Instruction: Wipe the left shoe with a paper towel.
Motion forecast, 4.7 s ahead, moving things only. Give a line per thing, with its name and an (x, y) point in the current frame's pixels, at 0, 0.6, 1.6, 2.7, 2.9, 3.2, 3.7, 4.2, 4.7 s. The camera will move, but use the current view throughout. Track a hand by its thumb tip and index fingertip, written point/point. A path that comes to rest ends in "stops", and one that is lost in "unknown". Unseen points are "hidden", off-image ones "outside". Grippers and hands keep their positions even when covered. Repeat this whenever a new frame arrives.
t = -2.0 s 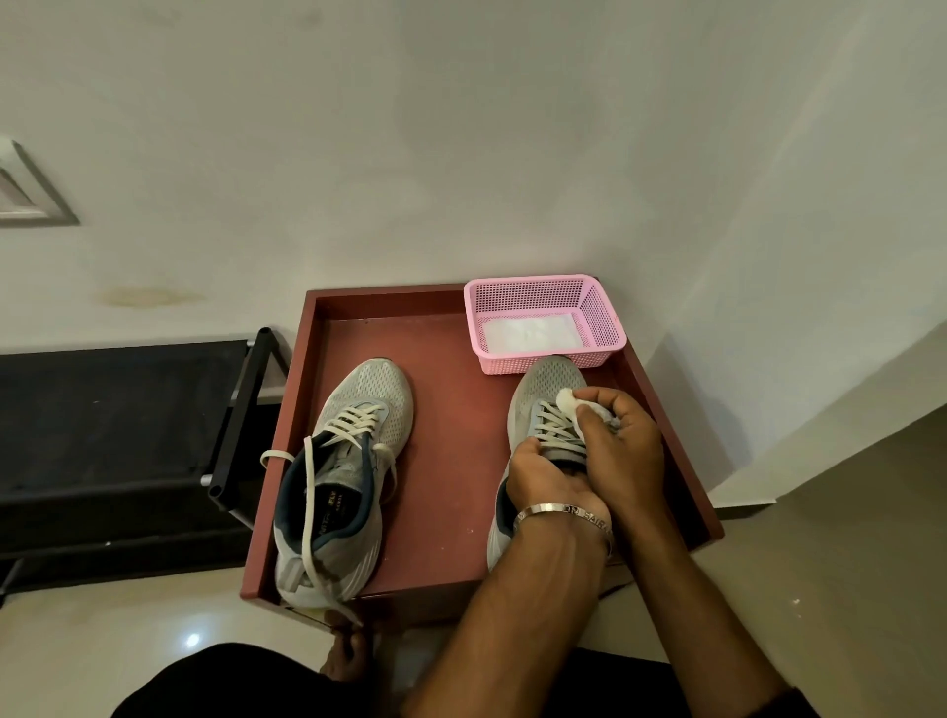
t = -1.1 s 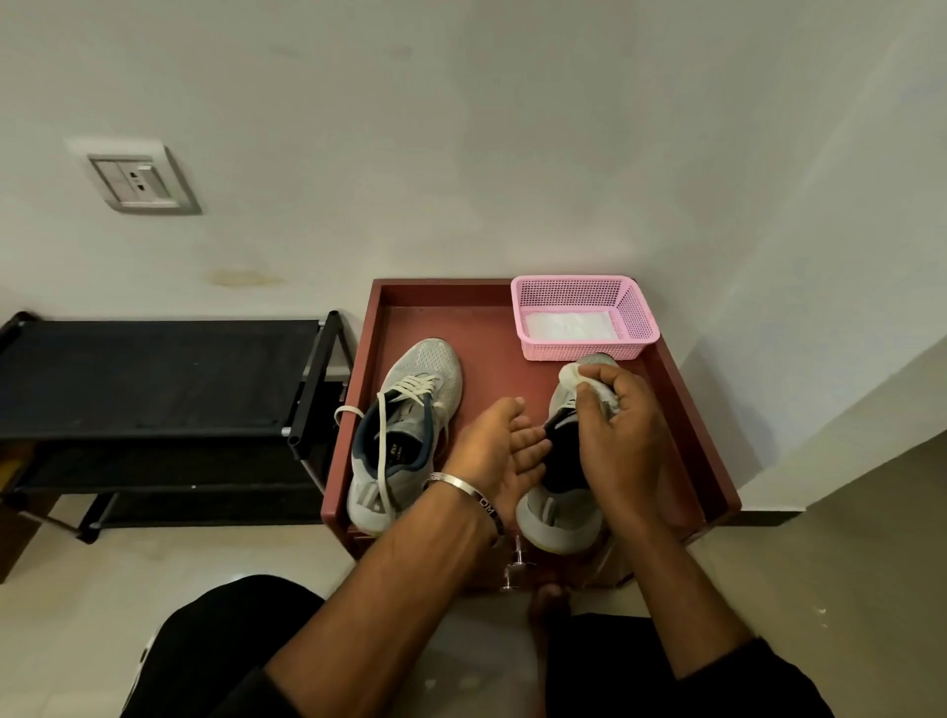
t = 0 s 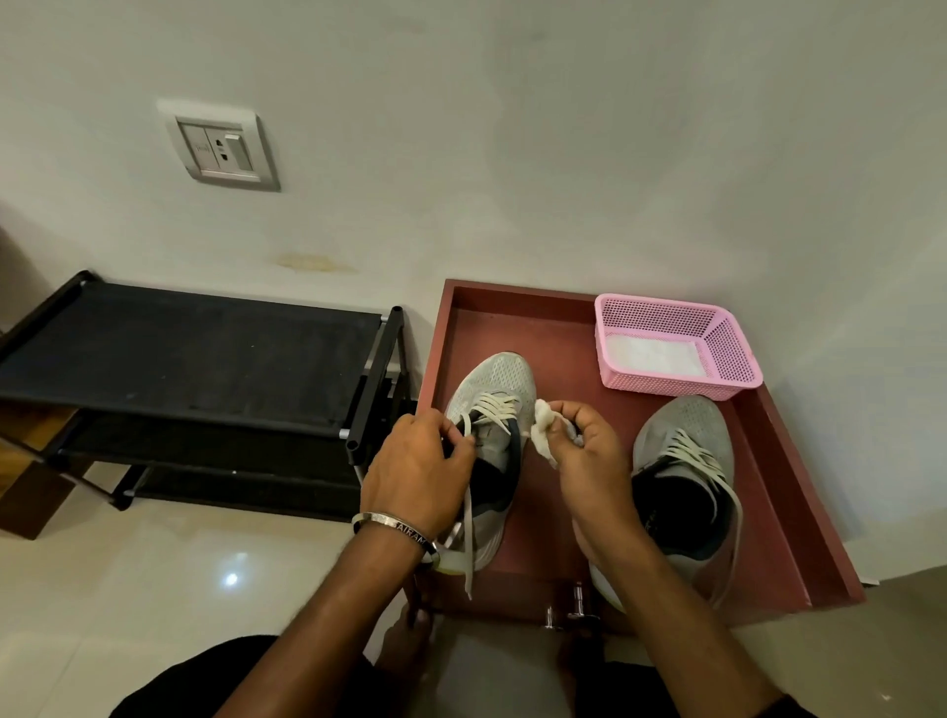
grey sneaker (left foot): (485, 452) (479, 452) (475, 429) (492, 446) (492, 445) (489, 427) (491, 438) (492, 435) (477, 458)
crumpled white paper towel: (550, 429) (552, 450) (554, 439) (565, 377) (554, 390) (539, 369) (578, 425) (557, 325) (555, 406)
left hand: (473, 430)/(456, 438) (448, 401)/(446, 404) (425, 413)/(429, 410) (467, 385)/(466, 410) (473, 380)/(468, 387) (539, 436)/(535, 396) (519, 394)/(516, 423) (530, 390)/(531, 421) (324, 333)/(343, 340)
right hand: (545, 419)/(535, 410) (555, 436)/(542, 426) (562, 425)/(551, 418) (572, 360)/(563, 357) (555, 374)/(553, 378) (539, 338)/(531, 344) (585, 407)/(563, 401) (575, 291)/(563, 292) (558, 393)/(554, 393)

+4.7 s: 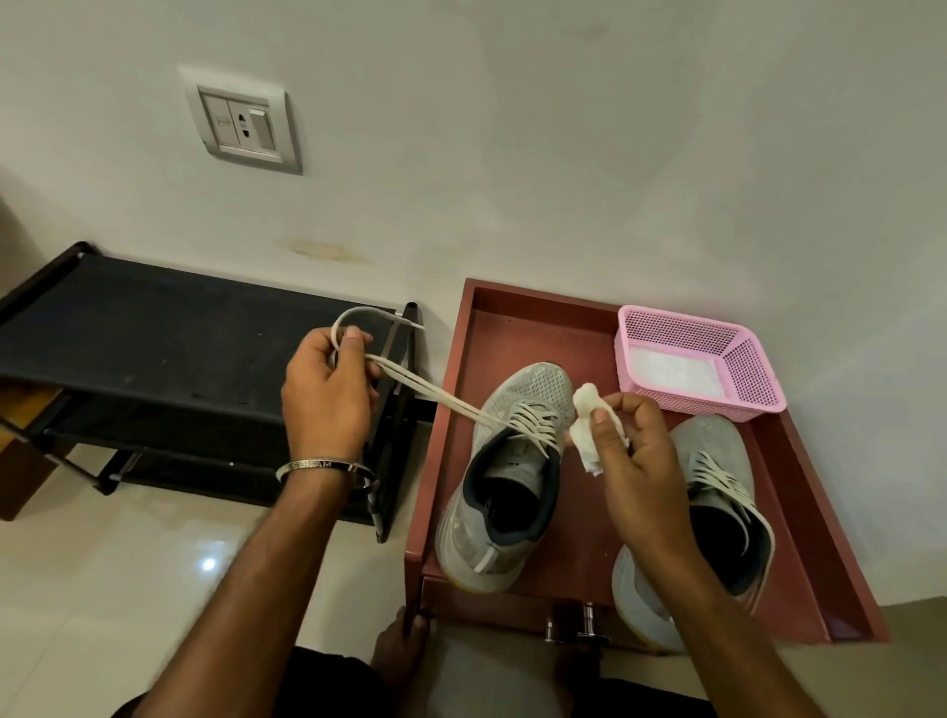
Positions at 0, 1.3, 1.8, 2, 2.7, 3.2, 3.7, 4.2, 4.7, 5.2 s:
grey sneaker (left foot): (507, 474) (517, 450) (522, 450) (529, 449) (536, 485) (520, 479) (525, 455) (522, 448) (512, 457) (521, 448)
crumpled white paper towel: (592, 425) (580, 440) (586, 436) (590, 433) (597, 427) (560, 426) (441, 538) (474, 490) (509, 496) (453, 524)
left hand: (353, 331)/(371, 340) (592, 486)/(548, 452) (544, 485)/(553, 446) (568, 510)/(563, 432) (504, 477)/(520, 412) (500, 437)/(500, 406) (487, 422)/(484, 405) (491, 427)/(488, 417) (482, 422)/(482, 416) (483, 424)/(489, 428)
right hand: (595, 411)/(592, 411) (585, 427)/(585, 423) (590, 422)/(590, 422) (595, 420)/(596, 420) (603, 415)/(598, 398) (563, 430)/(560, 409) (467, 515)/(448, 505) (497, 483)/(479, 469) (515, 492)/(490, 495) (451, 524)/(440, 507)

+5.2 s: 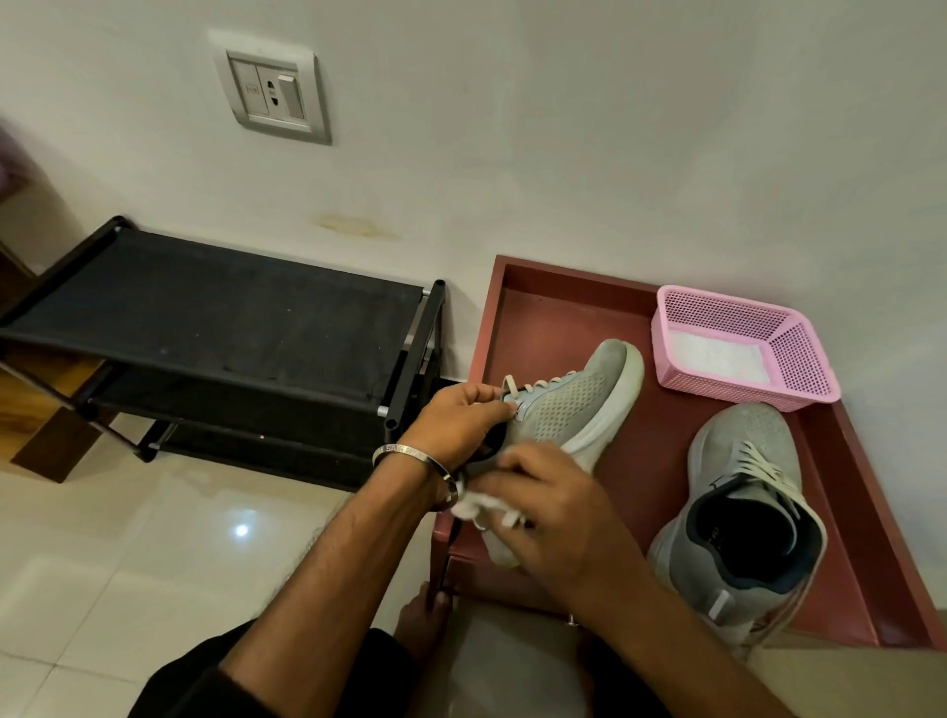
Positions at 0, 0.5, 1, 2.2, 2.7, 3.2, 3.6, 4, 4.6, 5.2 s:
grey sneaker (left foot): (553, 432) (548, 464) (562, 437) (558, 435) (565, 439) (549, 467) (546, 466) (544, 469) (560, 447) (546, 469)
crumpled white paper towel: (482, 508) (549, 425) (490, 505) (500, 508) (512, 486) (584, 423) (527, 448) (545, 438) (494, 481) (575, 429)
left hand: (514, 406)/(520, 411) (520, 405)/(526, 420) (519, 404)/(524, 421) (513, 398)/(520, 413) (519, 404)/(519, 430) (516, 404)/(522, 420) (513, 409)/(522, 428) (514, 409)/(523, 420) stops
right hand: (480, 507)/(470, 489) (542, 432)/(533, 415) (486, 501)/(477, 489) (506, 498)/(496, 481) (526, 472)/(521, 455) (578, 427)/(572, 408) (536, 450)/(524, 432) (552, 434)/(540, 419) (507, 481)/(495, 466) (582, 425)/(576, 413)

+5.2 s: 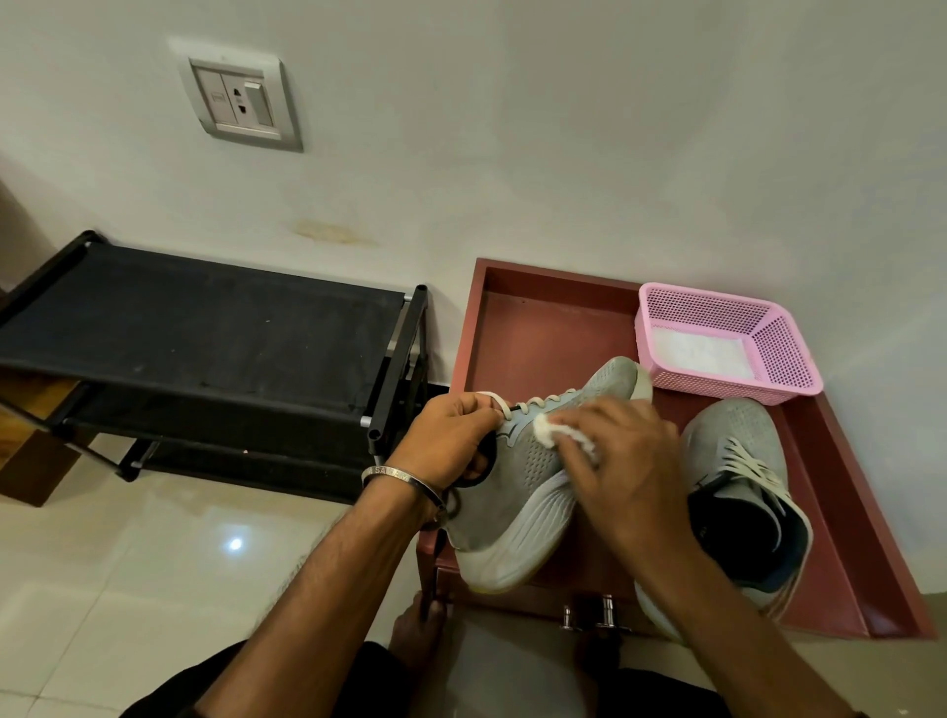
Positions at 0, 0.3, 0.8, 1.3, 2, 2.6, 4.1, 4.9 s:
crumpled white paper towel: (558, 432) (585, 409) (522, 441) (524, 426) (541, 431) (563, 453) (578, 445) (551, 464)
left hand: (496, 416)/(509, 426) (496, 413)/(503, 433) (498, 416)/(511, 429) (494, 406)/(519, 424) (517, 402)/(515, 430) (504, 403)/(509, 413) (488, 396)/(500, 398) (542, 416)/(548, 420)
right hand: (564, 428)/(558, 416) (578, 417)/(576, 404) (520, 439)/(511, 425) (543, 415)/(529, 406) (546, 434)/(534, 417) (562, 457)/(556, 438) (574, 450)/(567, 434) (563, 459)/(552, 446)

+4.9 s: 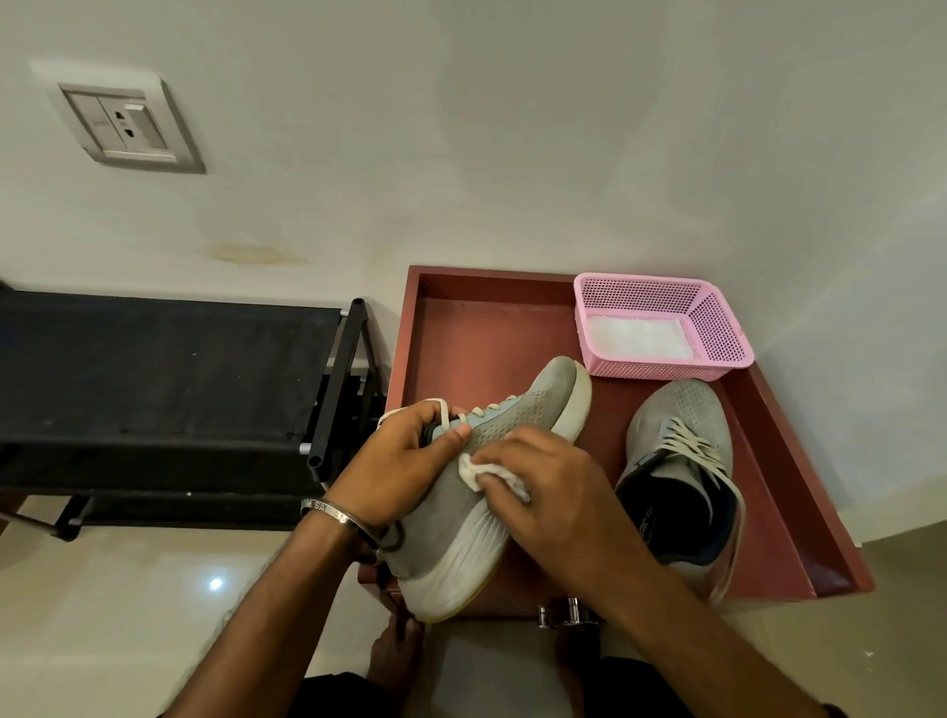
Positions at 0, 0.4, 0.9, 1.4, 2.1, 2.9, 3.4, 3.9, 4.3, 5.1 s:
grey sneaker (left foot): (473, 491) (478, 507) (479, 506) (477, 508) (484, 516) (489, 507) (482, 505) (474, 501) (477, 501) (490, 493)
crumpled white paper towel: (485, 474) (502, 468) (514, 444) (488, 455) (475, 472) (578, 412) (527, 459) (505, 474) (540, 441) (583, 379)
left hand: (472, 425)/(482, 428) (476, 444)/(484, 435) (475, 448)/(482, 437) (465, 429)/(479, 439) (474, 426)/(493, 445) (466, 434)/(481, 446) (454, 430)/(471, 440) (449, 420)/(457, 440) (458, 420)/(462, 438) (479, 424)/(478, 444)
right hand: (496, 467)/(486, 455) (502, 468)/(492, 458) (520, 449)/(512, 433) (515, 449)/(501, 439) (497, 464)/(474, 457) (586, 418)/(574, 399) (536, 455)/(525, 439) (519, 468)/(503, 465) (552, 437)/(534, 425) (581, 375)/(572, 363)

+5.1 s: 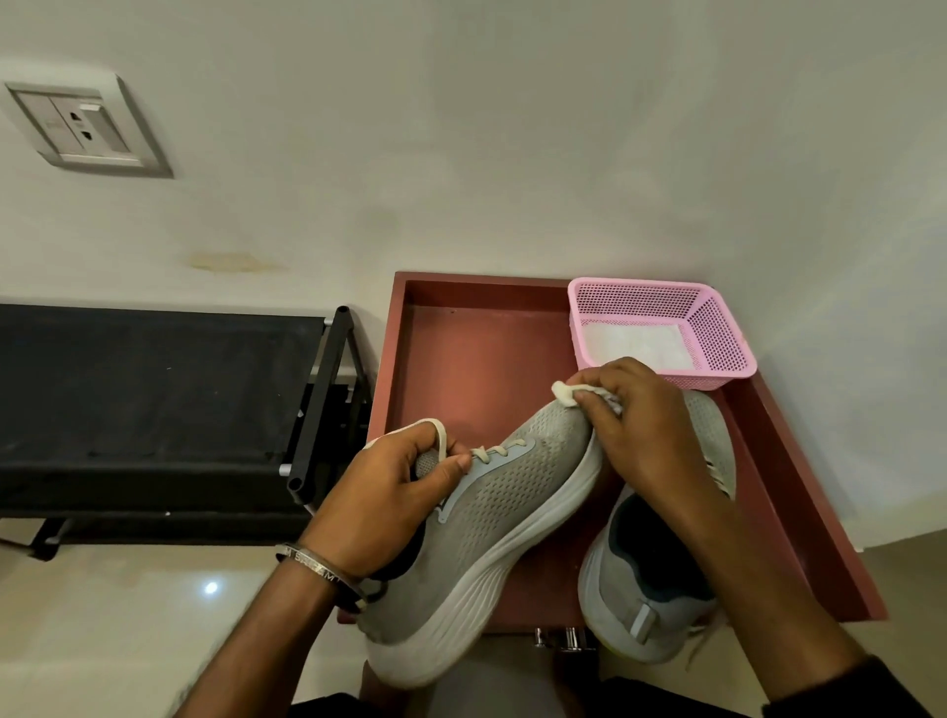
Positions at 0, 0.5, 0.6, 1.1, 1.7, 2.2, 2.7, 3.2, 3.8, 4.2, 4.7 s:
grey sneaker (left foot): (481, 526) (472, 531) (465, 534) (467, 526) (484, 527) (499, 529) (498, 555) (531, 563) (556, 570) (548, 563) (532, 554)
crumpled white paper towel: (580, 395) (540, 441) (467, 504) (427, 538) (540, 442) (540, 455) (538, 455) (539, 461) (534, 464) (533, 461) (536, 455)
left hand: (468, 451)/(467, 471) (460, 446)/(461, 469) (453, 440)/(457, 464) (446, 441)/(451, 468) (494, 478)/(482, 490) (557, 558)/(515, 563) (574, 604)/(528, 603) (526, 537)/(488, 528) (538, 541)/(529, 557) (522, 500)/(578, 515) (529, 484)/(572, 506)
right hand: (577, 391)/(568, 379) (529, 455)/(516, 441) (477, 507)/(462, 495) (468, 511)/(454, 501) (543, 445)/(537, 431) (539, 450)/(533, 441) (540, 450)/(534, 440) (543, 458)/(533, 446) (549, 456)/(534, 444) (548, 456)/(531, 441) (549, 446)/(538, 432)

